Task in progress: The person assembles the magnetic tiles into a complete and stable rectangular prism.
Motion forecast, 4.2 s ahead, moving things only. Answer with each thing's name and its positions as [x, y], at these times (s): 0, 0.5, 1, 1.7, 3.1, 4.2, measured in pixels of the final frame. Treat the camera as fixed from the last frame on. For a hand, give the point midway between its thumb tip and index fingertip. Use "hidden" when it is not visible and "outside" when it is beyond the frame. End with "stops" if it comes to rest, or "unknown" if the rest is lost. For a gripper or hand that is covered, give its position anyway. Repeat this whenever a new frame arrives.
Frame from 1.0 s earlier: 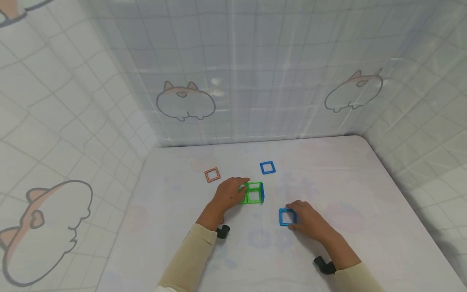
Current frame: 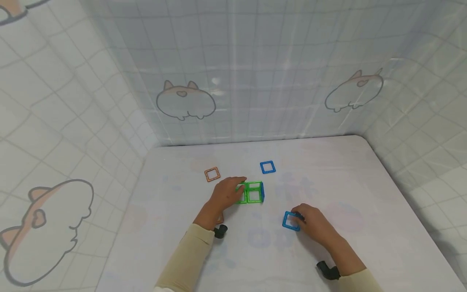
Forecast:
blue square magnetic tile: [292, 221] [286, 218] [276, 215] [263, 214] [251, 198] [254, 198]
right hand: [287, 219] [282, 217] [273, 215] [260, 215] [248, 198] [251, 198]

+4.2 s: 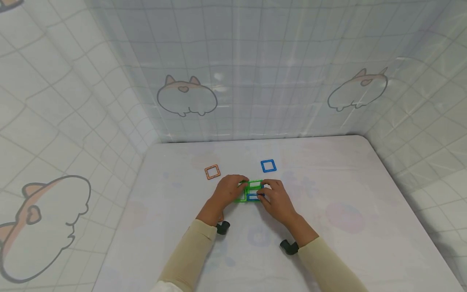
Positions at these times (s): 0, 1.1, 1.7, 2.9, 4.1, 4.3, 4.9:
blue square magnetic tile: [269, 165] [269, 165] [269, 165] [267, 165] [275, 183] [276, 185] [278, 187]
left hand: [243, 184] [242, 182] [235, 179] [218, 178] [219, 184] [219, 186] [222, 189]
right hand: [252, 197] [254, 194] [261, 182] [262, 165] [269, 180] [270, 182] [275, 186]

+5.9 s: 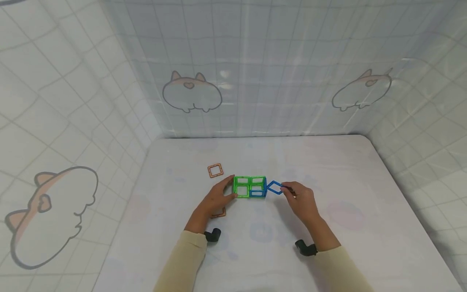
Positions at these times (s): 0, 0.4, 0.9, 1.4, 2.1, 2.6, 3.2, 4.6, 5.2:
blue square magnetic tile: [276, 187] [260, 190] [257, 190] [257, 191] [253, 187] [244, 189] [239, 193] stops
left hand: [229, 185] [229, 185] [232, 184] [243, 195] [243, 190] [230, 182] [229, 187] stops
right hand: [276, 188] [262, 189] [255, 190] [255, 190] [252, 188] [243, 189] [235, 193] stops

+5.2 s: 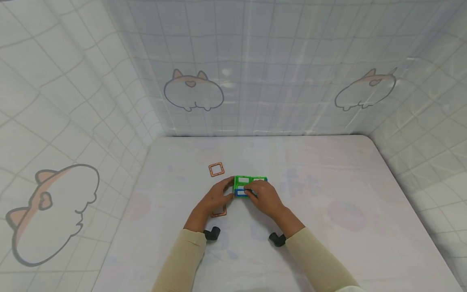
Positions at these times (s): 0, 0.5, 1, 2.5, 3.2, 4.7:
right hand: [238, 193] [238, 193] [238, 194] [245, 191] [258, 187] [256, 188]

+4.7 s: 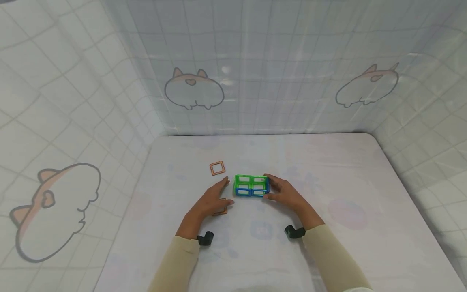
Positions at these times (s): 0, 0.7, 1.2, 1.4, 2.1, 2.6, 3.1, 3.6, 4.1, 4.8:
orange square magnetic tile: [220, 208] [220, 208] [220, 206] [220, 207] [221, 206] [223, 203] [226, 202] [227, 196] [231, 187] [238, 179]
left hand: [224, 190] [218, 205] [217, 207] [216, 207] [218, 208] [219, 203] [223, 204] [224, 196] [229, 187] [235, 180]

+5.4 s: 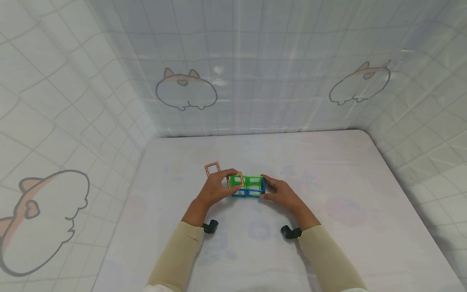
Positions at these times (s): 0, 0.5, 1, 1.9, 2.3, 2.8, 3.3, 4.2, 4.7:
left hand: [233, 181] [234, 182] [236, 184] [237, 183] [229, 179] [210, 167] [203, 165] [201, 167] [202, 170]

